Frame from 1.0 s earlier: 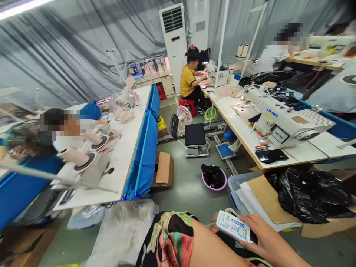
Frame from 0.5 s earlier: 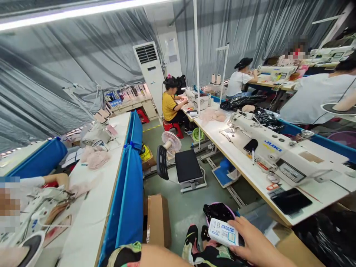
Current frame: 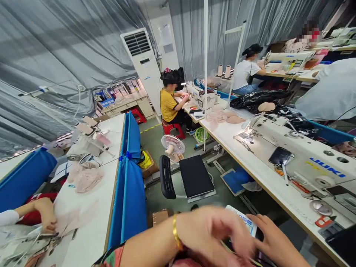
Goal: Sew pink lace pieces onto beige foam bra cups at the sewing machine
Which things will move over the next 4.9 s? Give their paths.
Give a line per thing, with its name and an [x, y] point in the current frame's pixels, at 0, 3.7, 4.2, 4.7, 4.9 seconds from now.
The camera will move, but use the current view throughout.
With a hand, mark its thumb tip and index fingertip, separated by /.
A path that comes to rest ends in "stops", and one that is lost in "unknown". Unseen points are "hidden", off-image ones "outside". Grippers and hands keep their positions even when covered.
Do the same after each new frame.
white box with blue label: [245, 222] [280, 175] stops
pink lace piece: hidden [213, 121] [217, 109] [221, 103] [223, 101]
left hand: outside/[239, 256] [214, 114]/[214, 114] [219, 102]/[218, 104] unknown

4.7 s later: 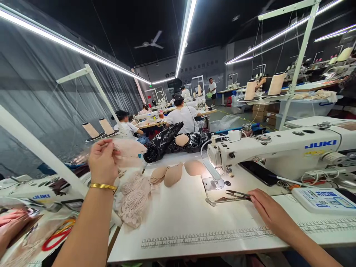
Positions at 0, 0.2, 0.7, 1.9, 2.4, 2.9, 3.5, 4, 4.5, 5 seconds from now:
metal thread snips: [239, 196] [259, 192] hidden [272, 202] stops
pink lace piece: [147, 178] [148, 170] [194, 223] [219, 212] [239, 258] [225, 260] [213, 224] [212, 219] [219, 229] [195, 182]
beige foam bra cup: hidden hidden hidden hidden hidden hidden hidden [165, 174] [209, 221] [200, 185]
right hand: [250, 197]/[246, 197] [261, 195]/[253, 191] [230, 214]/[225, 213] [232, 227]/[229, 233] [236, 232]/[231, 237] [226, 223]/[229, 236] [215, 196]/[219, 198] [219, 188]/[219, 192] [220, 204]/[217, 196] [217, 193]/[210, 194]

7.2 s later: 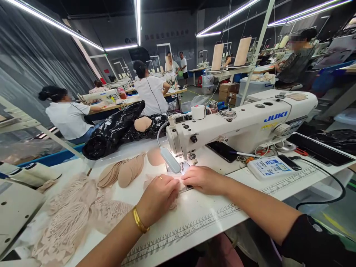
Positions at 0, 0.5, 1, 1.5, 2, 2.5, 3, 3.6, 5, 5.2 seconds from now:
pink lace piece: [156, 183] [153, 184] [152, 184] [153, 177] [153, 172] [152, 171] [144, 177] [147, 219] [185, 229] [183, 219]
beige foam bra cup: hidden hidden hidden hidden hidden hidden hidden [153, 226] [190, 231] [188, 220]
left hand: [176, 187]/[175, 195] [179, 184]/[181, 185] [179, 183]/[182, 183] [179, 179]/[183, 179] [178, 176]/[179, 180] [177, 173]/[178, 178] [164, 175]/[171, 174] [137, 217]/[143, 203] [174, 211]/[182, 201] [173, 201]/[179, 194]
right hand: [190, 183]/[187, 189] [193, 180]/[192, 186] [190, 180]/[190, 184] [191, 177]/[189, 181] [190, 176]/[188, 179] [191, 175]/[191, 179] [187, 180]/[185, 179] [157, 240]/[168, 198] [197, 234]/[200, 192] [196, 238]/[197, 189]

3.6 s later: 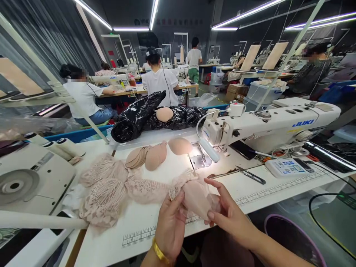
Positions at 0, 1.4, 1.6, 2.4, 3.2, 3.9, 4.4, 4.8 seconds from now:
pink lace piece: [190, 193] [227, 202] [223, 195] [216, 195] [214, 186] [215, 187] [213, 179] [212, 178]
beige foam bra cup: [197, 199] [232, 204] [228, 196] [213, 179] [211, 173] [211, 173] [210, 168] [209, 169]
left hand: [185, 190]/[182, 181] [220, 187]/[220, 182] [217, 180]/[216, 176] [205, 187]/[207, 191] [203, 180]/[206, 184] [202, 181]/[206, 185] [199, 174]/[203, 178] [197, 173]/[203, 177]
right hand: [206, 208]/[204, 179] [241, 206]/[233, 177] [239, 209]/[229, 174] [217, 165]/[215, 172] [217, 162]/[210, 165] [221, 163]/[222, 171] [221, 162]/[218, 168] [223, 172]/[224, 175]

